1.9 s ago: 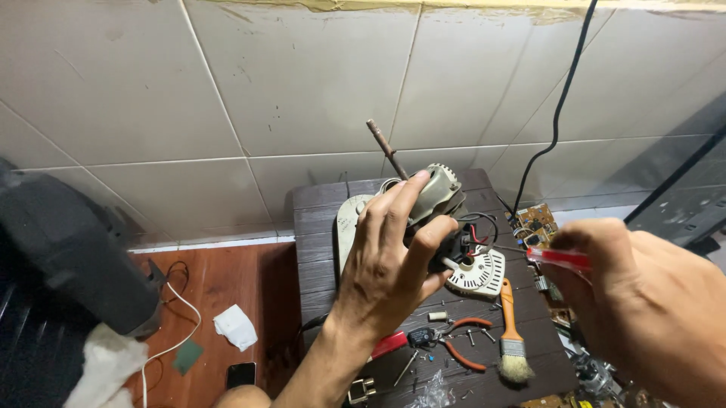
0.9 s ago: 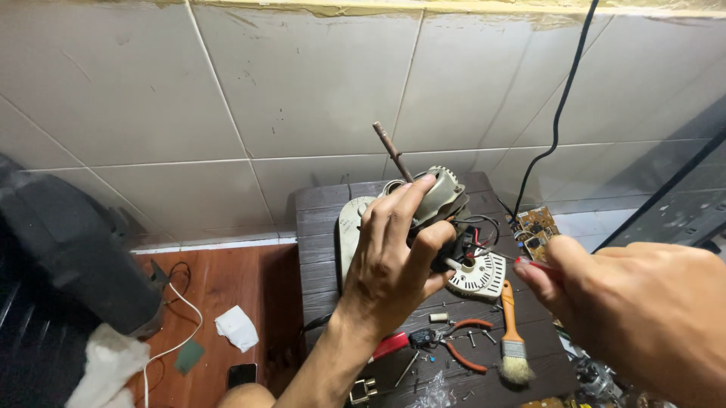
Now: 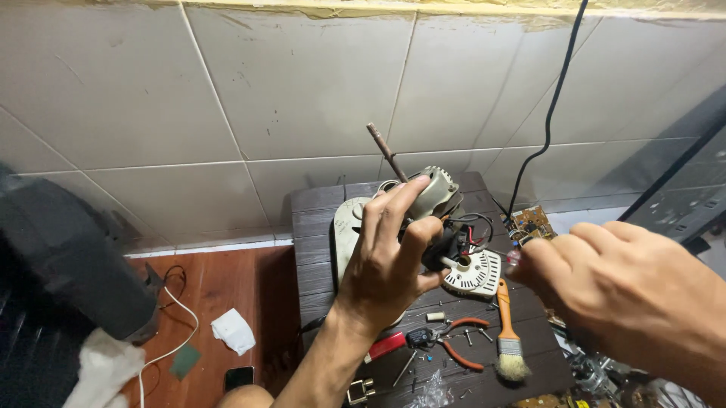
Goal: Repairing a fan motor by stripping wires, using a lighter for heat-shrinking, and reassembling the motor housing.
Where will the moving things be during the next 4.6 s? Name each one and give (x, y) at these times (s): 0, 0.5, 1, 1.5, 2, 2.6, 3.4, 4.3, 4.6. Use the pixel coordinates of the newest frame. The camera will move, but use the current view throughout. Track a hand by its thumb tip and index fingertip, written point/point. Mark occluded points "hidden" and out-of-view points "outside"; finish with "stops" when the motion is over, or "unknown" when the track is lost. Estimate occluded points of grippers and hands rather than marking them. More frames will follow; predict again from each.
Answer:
red-handled screwdriver: (513, 260) (512, 261) (512, 260) (582, 263) (509, 271) (509, 268) (514, 272) (541, 277) (538, 274)
left hand: (444, 266)/(432, 227) (449, 262)/(434, 225) (448, 263)/(432, 227) (448, 267)/(431, 226) (455, 270)/(434, 230) (448, 297)/(386, 263) (445, 263)/(441, 201) (440, 262)/(442, 201) (446, 259)/(441, 203)
right hand: (529, 276)/(548, 264) (540, 277)/(544, 254) (554, 269)/(543, 246) (576, 272)/(573, 252) (470, 267)/(473, 226) (471, 263)/(472, 225) (480, 264)/(475, 241) (562, 306)/(551, 266) (558, 305)/(547, 264)

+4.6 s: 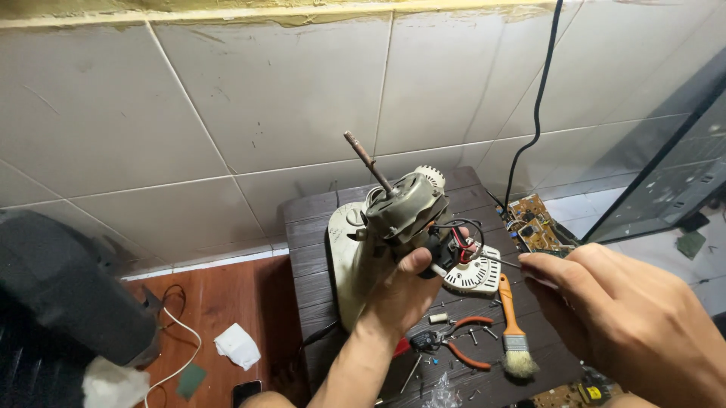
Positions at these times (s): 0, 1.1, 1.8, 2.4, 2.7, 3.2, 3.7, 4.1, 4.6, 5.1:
red-handled screwdriver: (524, 269) (505, 267) (502, 264) (502, 263) (507, 264) (504, 260) (499, 261) (504, 266) (577, 328) (525, 403)
fan motor on cream stand: (411, 224) (411, 221) (413, 222) (412, 222) (411, 223) (411, 220) (412, 222) (410, 223) (414, 220) (441, 240)
left hand: (428, 262)/(419, 203) (430, 258)/(427, 203) (433, 260)/(435, 208) (431, 259)/(430, 207) (431, 257)/(437, 208) (431, 258)/(427, 205) (433, 259)/(430, 205) (430, 261)/(423, 206) (426, 259)/(431, 207) (459, 274)/(474, 257)
right hand: (547, 299)/(532, 258) (520, 292)/(549, 293) (516, 293)/(539, 281) (541, 305)/(523, 265) (518, 284)/(540, 266) (515, 281)/(556, 282) (506, 281)/(553, 292) (507, 281)/(556, 287) (593, 350)/(582, 343) outside/(527, 401)

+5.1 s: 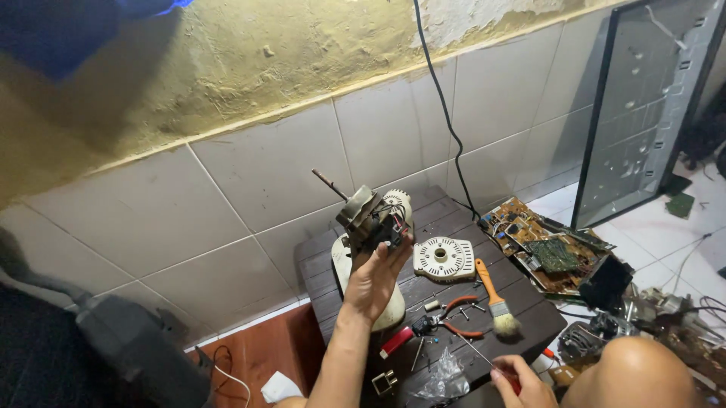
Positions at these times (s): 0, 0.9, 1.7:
red-handled screwdriver: (495, 367) (502, 347) (545, 296)
fan motor on cream stand: (370, 227) (418, 232) (418, 232)
left hand: (381, 246)/(395, 234) (339, 309)/(339, 316) (378, 374)/(372, 364)
right hand: (496, 375)/(496, 366) (502, 354)/(509, 340) (544, 380)/(544, 373)

